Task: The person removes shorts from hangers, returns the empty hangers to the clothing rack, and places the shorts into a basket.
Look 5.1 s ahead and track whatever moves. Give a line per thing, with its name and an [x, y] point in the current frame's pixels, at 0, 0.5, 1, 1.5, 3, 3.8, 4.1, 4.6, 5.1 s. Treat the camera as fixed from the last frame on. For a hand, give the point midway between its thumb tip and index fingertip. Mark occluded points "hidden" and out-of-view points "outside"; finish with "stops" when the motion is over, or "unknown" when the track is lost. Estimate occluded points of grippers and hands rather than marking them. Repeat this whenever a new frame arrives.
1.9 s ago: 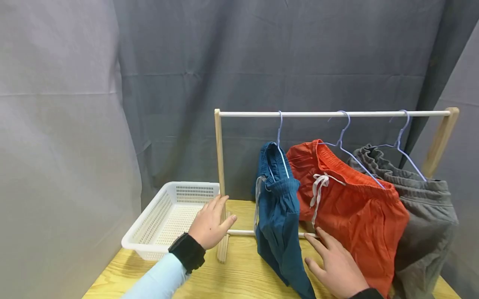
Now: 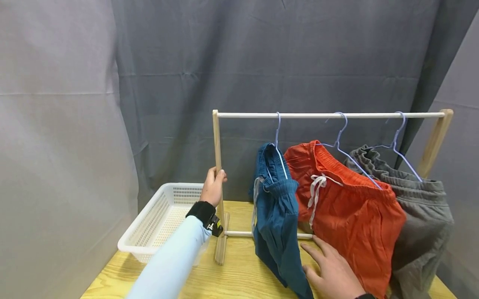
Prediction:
right hand: [305, 253] [305, 253] [307, 249] [309, 238] [300, 183] [287, 179] [290, 184] [293, 186] [301, 183]

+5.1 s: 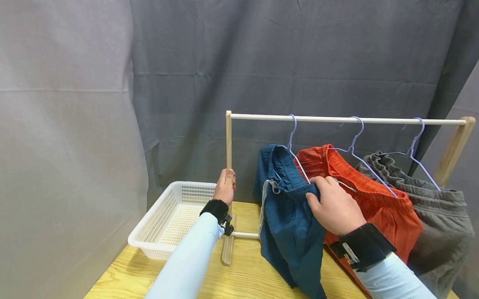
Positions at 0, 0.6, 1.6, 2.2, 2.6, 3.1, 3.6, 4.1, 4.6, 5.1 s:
teal blue shorts: [292, 220] [294, 217] [302, 212] [307, 218] [308, 227] [311, 236] [306, 246] stops
lavender wire hanger: [290, 166] [289, 167] [300, 158] [303, 168] [303, 179] [302, 193] [293, 210] stops
left hand: [240, 172] [240, 171] [240, 171] [240, 171] [240, 172] [240, 172] [240, 172] [237, 170] [245, 180] [265, 197]
right hand: [313, 187] [323, 182] [339, 177] [348, 185] [352, 194] [354, 206] [345, 218] stops

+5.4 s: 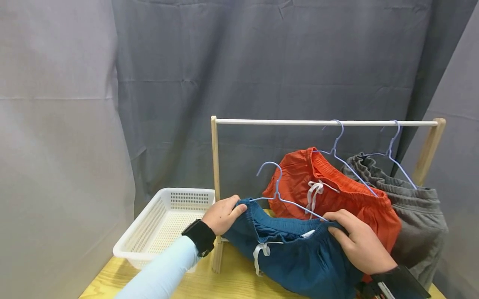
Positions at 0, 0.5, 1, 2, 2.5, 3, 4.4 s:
teal blue shorts: [293, 251] [291, 253] [289, 252] [286, 245] [284, 248] [282, 252] [274, 259]
lavender wire hanger: [276, 214] [273, 217] [268, 216] [262, 209] [262, 209] [264, 213] [267, 220]
left hand: [249, 207] [255, 209] [250, 205] [242, 200] [243, 201] [246, 203] [250, 208]
right hand: [328, 221] [324, 222] [332, 224] [345, 220] [337, 222] [332, 222] [336, 224]

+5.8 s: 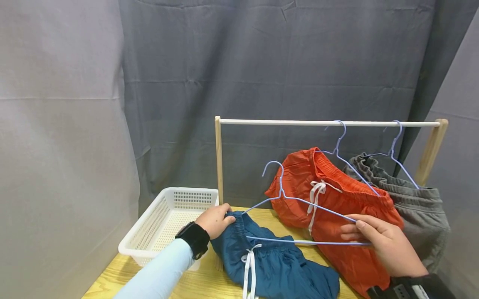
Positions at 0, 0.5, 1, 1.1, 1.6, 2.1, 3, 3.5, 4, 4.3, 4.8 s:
lavender wire hanger: [284, 218] [289, 216] [294, 212] [294, 213] [299, 195] [305, 172] [296, 170] [293, 172] [289, 173] stops
left hand: [241, 215] [237, 214] [238, 217] [239, 217] [243, 214] [244, 213] [242, 212] [241, 212] [239, 212] [238, 209] [231, 199]
right hand: [354, 217] [361, 215] [366, 213] [366, 213] [368, 206] [371, 188] [352, 178] [345, 192] [342, 205] [339, 211] [335, 218]

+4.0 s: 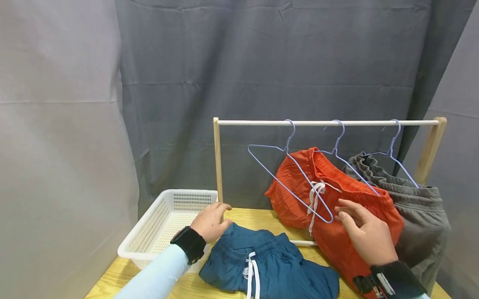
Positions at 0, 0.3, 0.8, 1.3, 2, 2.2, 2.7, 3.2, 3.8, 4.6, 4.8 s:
left hand: [239, 213] [237, 210] [231, 200] [228, 189] [229, 187] unknown
right hand: [342, 205] [339, 211] [335, 218] [333, 221] [329, 225] [326, 225] [318, 228] [315, 230] [307, 231] [275, 237] [267, 239]

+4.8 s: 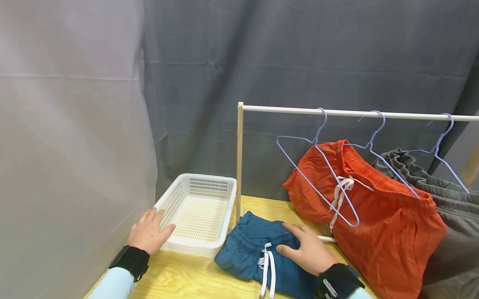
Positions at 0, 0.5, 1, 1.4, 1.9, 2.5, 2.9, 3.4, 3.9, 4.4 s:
teal blue shorts: [273, 256] [273, 256] [273, 257] [275, 256] [275, 259] [270, 258] [257, 236] [234, 206] [214, 177] [197, 180]
right hand: [285, 233] [269, 242] [266, 249] [269, 248] [271, 249] [277, 246] [265, 216] [247, 187] [230, 160] [214, 160]

